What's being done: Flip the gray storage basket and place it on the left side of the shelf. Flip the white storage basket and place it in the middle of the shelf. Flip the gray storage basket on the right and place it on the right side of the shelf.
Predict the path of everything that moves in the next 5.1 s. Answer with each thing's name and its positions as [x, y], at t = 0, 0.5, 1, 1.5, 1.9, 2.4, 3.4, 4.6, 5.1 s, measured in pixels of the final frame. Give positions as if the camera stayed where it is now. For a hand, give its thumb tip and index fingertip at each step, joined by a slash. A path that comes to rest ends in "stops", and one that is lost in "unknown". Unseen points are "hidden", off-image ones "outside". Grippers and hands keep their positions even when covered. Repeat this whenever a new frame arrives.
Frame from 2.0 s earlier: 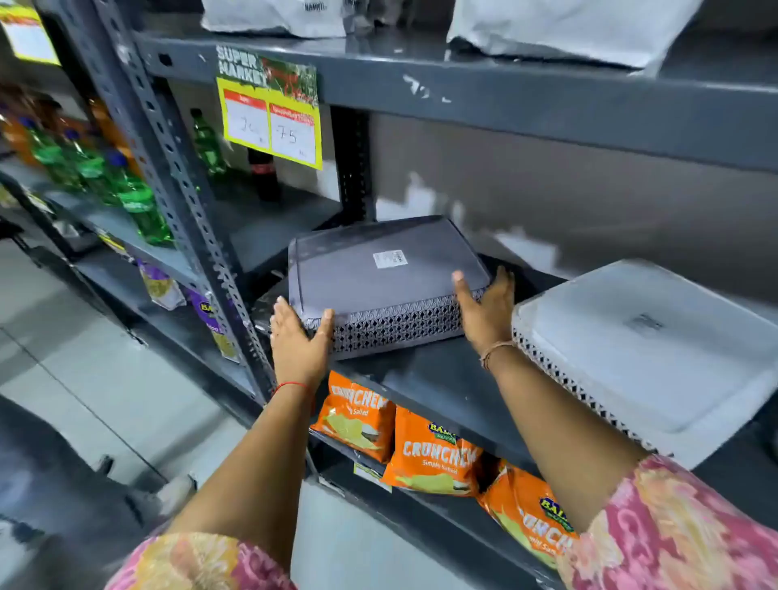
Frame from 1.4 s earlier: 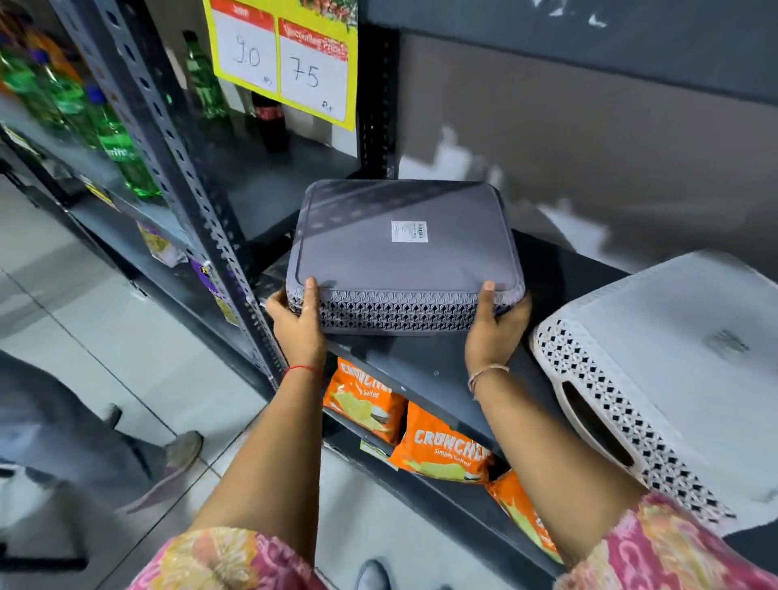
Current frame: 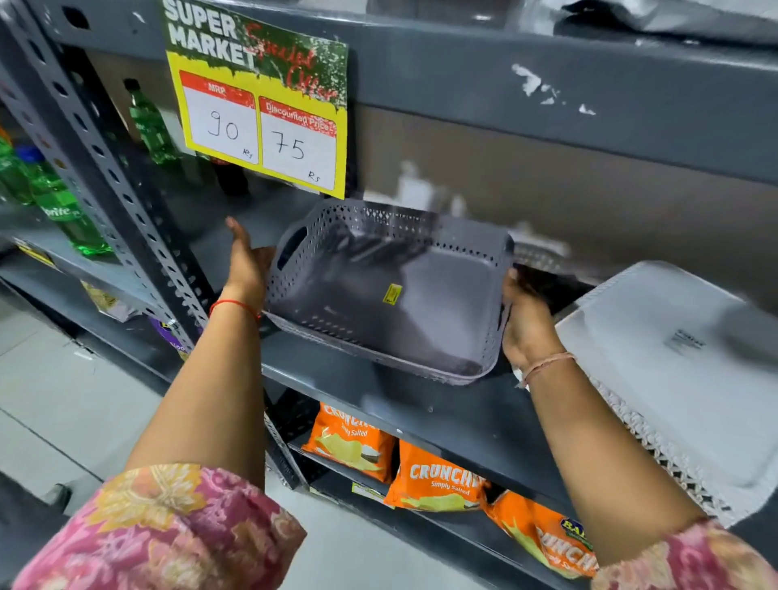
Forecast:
gray perforated storage basket: [389, 292] [394, 296] [409, 297] stops
white perforated storage basket: [675, 371] [675, 371] [675, 371] [658, 374] [685, 366] [722, 311] [637, 360] [602, 356] [602, 356]
left hand: [246, 217]/[324, 236] [273, 211]/[302, 232] [627, 378]/[544, 315] [753, 482]/[603, 430] [643, 403]/[580, 367] [514, 275]/[581, 280] [547, 241]/[547, 282] outside outside
right hand: [499, 272]/[487, 270] [506, 277]/[499, 282] [684, 333]/[681, 313] [775, 321]/outside outside outside outside outside outside

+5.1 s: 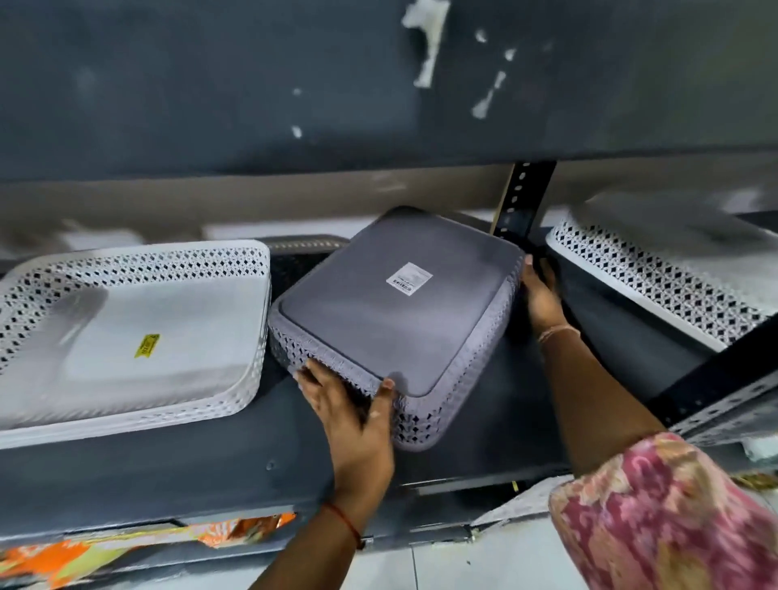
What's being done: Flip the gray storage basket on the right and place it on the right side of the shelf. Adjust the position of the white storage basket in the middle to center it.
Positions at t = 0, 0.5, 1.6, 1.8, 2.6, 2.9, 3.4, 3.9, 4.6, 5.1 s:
white perforated storage basket: [131, 341] [131, 341] [131, 341] [131, 341] [131, 341] [131, 341] [152, 334] [158, 337] [148, 330] [154, 318]
gray perforated storage basket: [399, 316] [406, 326] [414, 272] [418, 292] [415, 308] [429, 303] [429, 303] [418, 308] [411, 307] [407, 299]
left hand: [400, 376]/[309, 351] [358, 372]/[298, 334] [218, 250]/[277, 256] [236, 228]/[308, 260] [268, 253]/[286, 250] [197, 308]/[163, 273] [46, 328]/outside outside outside outside
right hand: [521, 250]/[533, 255] [541, 282]/[533, 287] [574, 235]/[592, 219] [548, 240]/[531, 243] [427, 254]/[472, 225] [277, 291]/[321, 246] [254, 319]/[289, 288] [260, 321]/[270, 315] [257, 344]/[274, 348] [247, 343]/[268, 336]

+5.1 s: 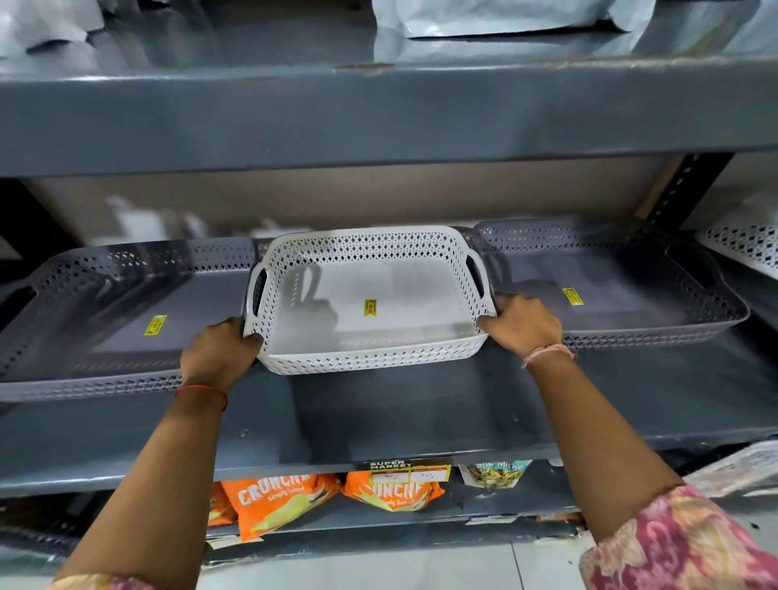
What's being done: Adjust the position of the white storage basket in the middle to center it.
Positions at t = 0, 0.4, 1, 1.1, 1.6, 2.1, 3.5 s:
gray perforated storage basket: [131, 319] [127, 329] [112, 356] [111, 358] [114, 358] [103, 359] [100, 363]
white perforated storage basket: [370, 299] [376, 320] [384, 349] stops
gray perforated storage basket: [602, 285] [632, 318] [655, 344] [656, 345] [662, 348] [653, 347] [655, 346]
left hand: [255, 338]/[247, 336] [245, 359]/[237, 366] [242, 398]/[232, 412] [242, 400]/[232, 412] [243, 396]/[233, 412] [233, 398]/[216, 412] [238, 399]/[225, 403]
right hand: [483, 316]/[489, 313] [497, 344]/[502, 337] [507, 374]/[532, 378] [508, 375]/[537, 387] [511, 374]/[542, 395] [517, 379]/[536, 388] [522, 391]/[536, 381]

